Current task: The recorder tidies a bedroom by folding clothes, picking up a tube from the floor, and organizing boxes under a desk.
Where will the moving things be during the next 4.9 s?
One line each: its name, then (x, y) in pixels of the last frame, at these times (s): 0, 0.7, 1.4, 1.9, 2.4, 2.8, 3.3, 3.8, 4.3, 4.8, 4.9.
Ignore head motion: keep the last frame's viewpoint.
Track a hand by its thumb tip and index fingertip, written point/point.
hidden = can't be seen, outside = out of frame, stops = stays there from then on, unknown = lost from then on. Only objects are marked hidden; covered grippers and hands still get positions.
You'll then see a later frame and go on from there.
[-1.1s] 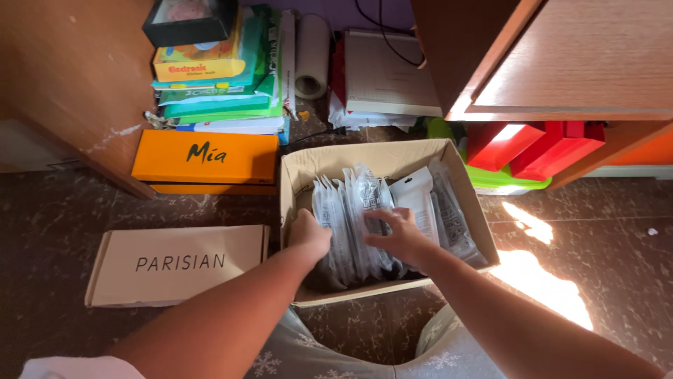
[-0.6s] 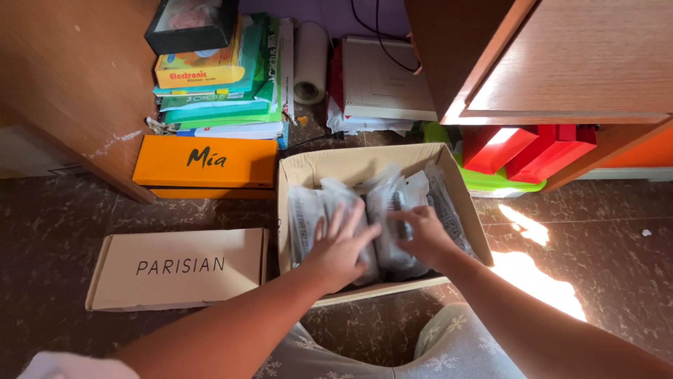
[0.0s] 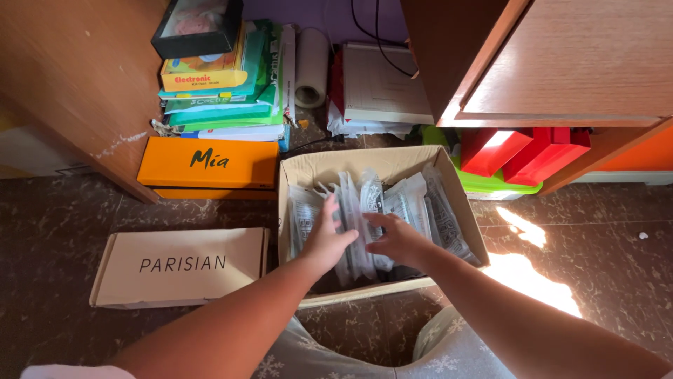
beige PARISIAN shoebox: (181, 266) (181, 266) (220, 282) (222, 176) (232, 167) (233, 165) (232, 154) (207, 140) stops
open cardboard box: (377, 224) (377, 224) (377, 224) (377, 224) (377, 224) (377, 224) (377, 224) (380, 245) (399, 218) (398, 233) (397, 224)
bunch of clear plastic packets: (357, 230) (351, 242) (338, 266) (338, 266) (338, 266) (338, 266) (338, 266) (360, 259) (394, 227) (392, 233) (389, 222)
left hand: (357, 232)/(331, 194) (310, 253)/(284, 221) (151, 293)/(104, 294) (132, 206)/(87, 187) (215, 201)/(185, 179) (210, 208)/(181, 184) (205, 184)/(199, 177) (297, 266)/(303, 264) (302, 194)/(300, 179) (326, 193)/(305, 165) (352, 229)/(302, 200)
right hand: (368, 246)/(371, 209) (365, 229)/(359, 212) (255, 268)/(280, 268) (275, 185)/(300, 158) (269, 184)/(277, 167) (269, 201)/(282, 153) (274, 205)/(276, 171) (468, 223)/(497, 212) (483, 276)/(479, 267) (466, 267)/(458, 278) (455, 266)/(447, 277)

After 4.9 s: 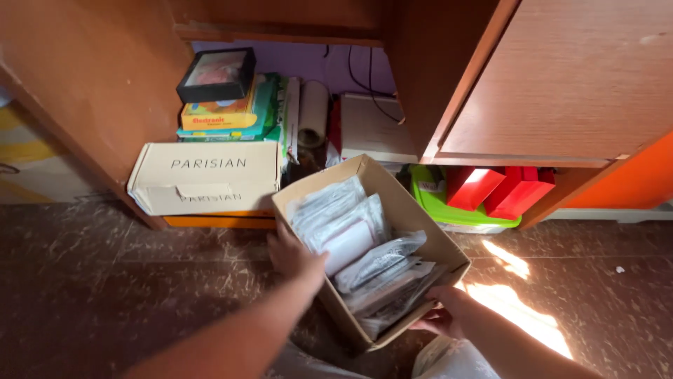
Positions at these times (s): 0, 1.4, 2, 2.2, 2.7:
open cardboard box: (367, 249) (335, 162) (339, 126) (343, 119) (347, 120)
bunch of clear plastic packets: (352, 244) (322, 155) (333, 113) (334, 110) (342, 109)
left hand: (326, 253)/(281, 224) (275, 202)/(271, 178) (317, 144)/(305, 137) (310, 158)/(303, 140) (319, 140)/(308, 134)
right hand: (427, 294)/(420, 306) (400, 201)/(396, 193) (395, 153)/(405, 148) (393, 157)/(411, 156) (388, 159)/(399, 149)

